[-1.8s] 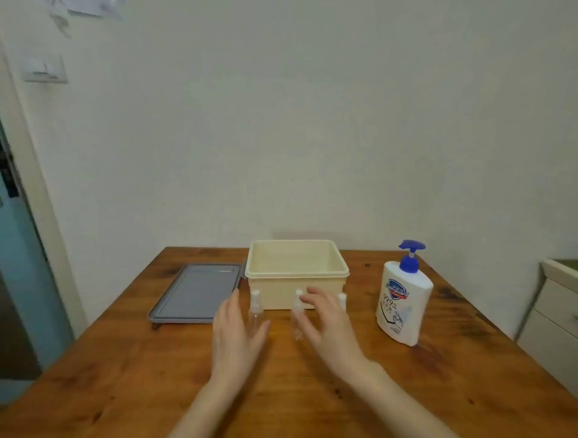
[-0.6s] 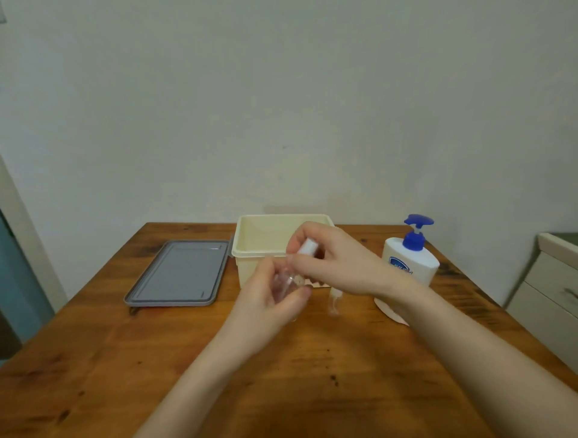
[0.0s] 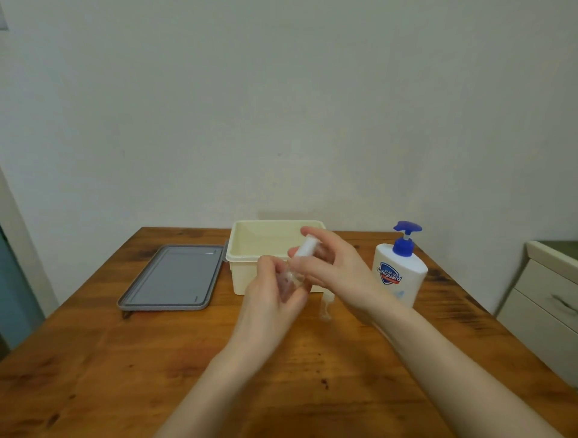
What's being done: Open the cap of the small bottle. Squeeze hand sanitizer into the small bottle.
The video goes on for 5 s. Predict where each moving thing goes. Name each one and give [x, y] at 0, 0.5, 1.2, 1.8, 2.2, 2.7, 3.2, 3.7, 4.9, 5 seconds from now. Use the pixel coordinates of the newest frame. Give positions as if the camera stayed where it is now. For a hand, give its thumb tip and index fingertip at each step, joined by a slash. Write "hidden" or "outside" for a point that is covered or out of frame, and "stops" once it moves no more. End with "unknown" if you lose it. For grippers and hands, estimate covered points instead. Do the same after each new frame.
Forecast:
small clear bottle: [288, 281] [299, 275] [284, 277] [267, 278] [296, 271] [346, 256] [387, 244] [388, 238] [386, 245] [387, 245]
white spray cap with tube: [306, 248] [316, 245] [370, 188] [322, 337] [322, 336] [331, 340] stops
left hand: [310, 276]/[290, 266] [321, 271]/[299, 259] [302, 276]/[283, 268] [283, 277]/[263, 269] [310, 275]/[292, 260] [359, 258]/[345, 243] [395, 246]/[382, 229] [395, 239]/[387, 226] [395, 247]/[387, 237] [397, 247]/[387, 236]
right hand: [284, 260]/[291, 230] [298, 249]/[315, 212] [355, 189]/[366, 161] [315, 340]/[319, 326] [316, 327]/[324, 313] [360, 290]/[363, 293] [405, 193]/[400, 203] [385, 216]/[374, 221] [382, 214]/[370, 217] [381, 213]/[369, 217]

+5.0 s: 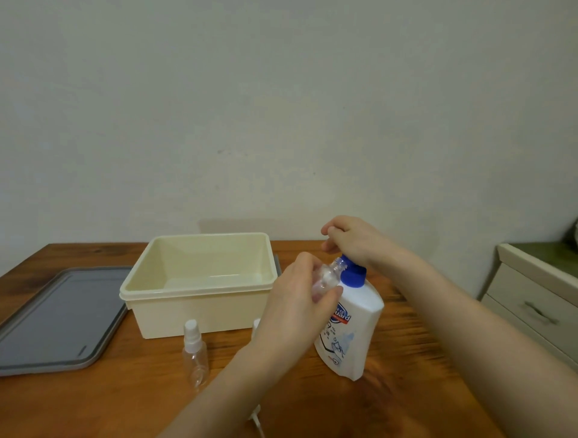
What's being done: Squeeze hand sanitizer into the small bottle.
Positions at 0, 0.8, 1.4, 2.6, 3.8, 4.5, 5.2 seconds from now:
left hand: [342, 277]/[329, 263] [340, 280]/[328, 267] [340, 270]/[330, 256] [343, 280]/[330, 264] [340, 287]/[332, 266] [341, 285]/[334, 271] [343, 288]/[336, 275]
right hand: [330, 226]/[318, 230] [320, 235]/[314, 233] [318, 230]/[317, 222] [330, 228]/[320, 212] [322, 224]/[324, 237] [324, 220]/[327, 232] [312, 226]/[319, 221]

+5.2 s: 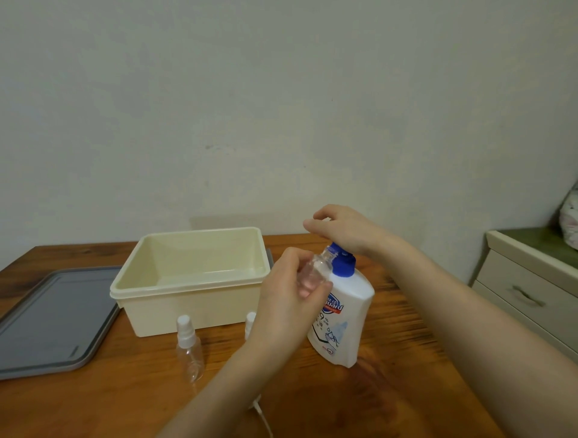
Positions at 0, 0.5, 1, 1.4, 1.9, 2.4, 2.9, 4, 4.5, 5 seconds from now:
left hand: [333, 277]/[326, 265] [335, 274]/[327, 260] [332, 277]/[324, 262] [334, 277]/[327, 263] [332, 279]/[322, 260] [333, 276]/[324, 261] [333, 275]/[324, 262] [335, 273]/[323, 256] [335, 271]/[327, 258] [338, 276]/[316, 244]
right hand: [301, 218]/[308, 214] [302, 217]/[309, 206] [313, 221]/[311, 212] [307, 223]/[308, 211] [307, 222]/[310, 213] [304, 223]/[306, 217] [308, 221]/[310, 210] [313, 222]/[308, 211] [313, 224]/[307, 211] [311, 219]/[308, 214]

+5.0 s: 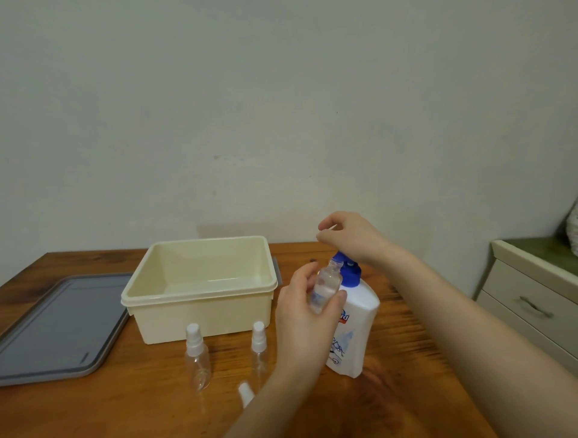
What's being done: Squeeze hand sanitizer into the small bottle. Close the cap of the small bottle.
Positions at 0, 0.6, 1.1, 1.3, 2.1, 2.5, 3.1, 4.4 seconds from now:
small clear bottle: [325, 286] [309, 282] [239, 281] [200, 301] [158, 348] [164, 348] [159, 344] [158, 285]
white spray cap with tube: [247, 395] [247, 395] [247, 395] [247, 395] [200, 321] [116, 177] [128, 282] [104, 229]
left hand: [344, 286]/[322, 254] [328, 287]/[312, 262] [261, 284]/[238, 258] [224, 309]/[201, 277] [185, 362]/[162, 322] [192, 361]/[170, 321] [188, 361]/[174, 318] [188, 293]/[169, 254]
right hand: [317, 230]/[314, 224] [320, 206]/[319, 225] [265, 200]/[270, 219] [242, 280]/[251, 297] [191, 323]/[224, 331] [134, 167]/[150, 202] [150, 277]/[156, 288] [147, 223]/[125, 174]

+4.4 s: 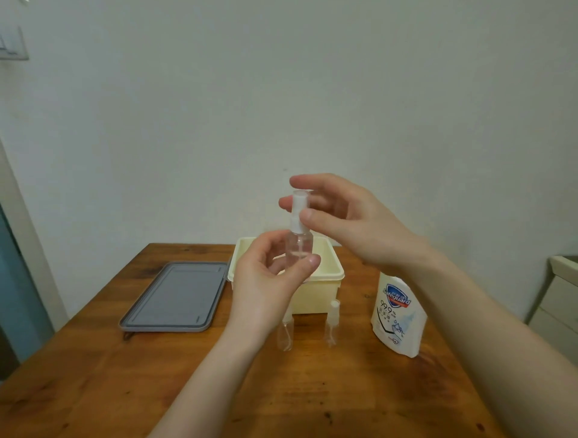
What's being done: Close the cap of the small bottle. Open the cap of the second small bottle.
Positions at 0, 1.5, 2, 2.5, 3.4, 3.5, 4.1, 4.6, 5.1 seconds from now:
small clear bottle: [299, 252] [314, 231] [297, 227] [298, 230] [254, 280] [249, 294] [247, 318] stops
white spray cap with tube: [300, 211] [313, 182] [299, 181] [306, 186] [255, 249] [250, 264] [246, 298] stops
small clear bottle: [285, 336] [285, 336] [285, 336] [285, 336] [285, 336] [285, 336] [285, 336] [285, 336] [295, 291]
white spray cap with tube: [288, 316] [288, 316] [288, 316] [288, 316] [288, 316] [288, 316] [288, 316] [288, 316] [301, 263]
left hand: [318, 258]/[304, 234] [333, 232]/[333, 217] [318, 221]/[317, 217] [319, 223]/[318, 219] [274, 281]/[251, 269] [270, 297]/[247, 288] [264, 325]/[241, 318] [267, 330]/[240, 313] [315, 295]/[293, 277]
right hand: [301, 212]/[287, 182] [298, 191]/[288, 186] [288, 196]/[284, 201] [291, 196]/[288, 200] [245, 255]/[254, 243] [243, 269]/[247, 254] [246, 297]/[250, 293] [266, 293]/[271, 279] [288, 273]/[289, 262]

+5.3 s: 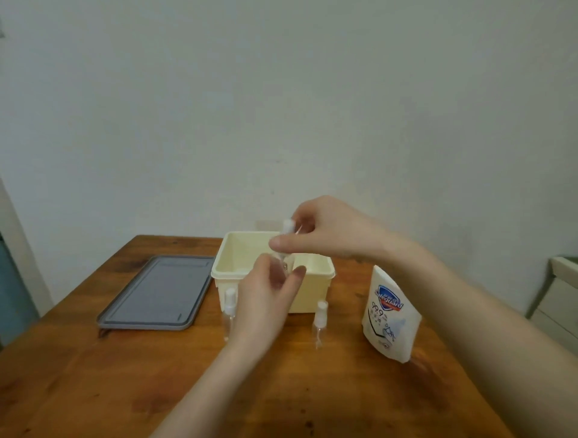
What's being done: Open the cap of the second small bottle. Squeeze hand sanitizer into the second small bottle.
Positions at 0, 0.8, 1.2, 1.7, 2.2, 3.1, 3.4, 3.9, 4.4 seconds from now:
small clear bottle: [283, 264] [285, 231] [264, 233] [259, 233] [279, 246] [267, 260] [234, 242] [241, 256] [318, 261]
white spray cap with tube: [288, 230] [291, 192] [274, 182] [267, 180] [287, 190] [322, 135] [298, 260] [291, 348] [295, 348]
slim clear spray bottle with white cap: [320, 323] [320, 323] [320, 323] [320, 323] [320, 323] [320, 323] [320, 323] [328, 314] [352, 327]
left hand: [301, 262]/[288, 272] [305, 230]/[295, 242] [289, 228]/[277, 242] [289, 230]/[275, 242] [306, 238]/[292, 253] [293, 257]/[279, 258] [257, 245]/[243, 237] [261, 260]/[247, 251] [336, 271]/[320, 261]
right hand: [267, 241]/[287, 241] [272, 206]/[271, 187] [237, 187]/[257, 165] [234, 199]/[244, 155] [273, 201]/[279, 167] [313, 134]/[318, 127] [284, 260]/[294, 256] [276, 347]/[289, 352] [353, 297]/[358, 309]

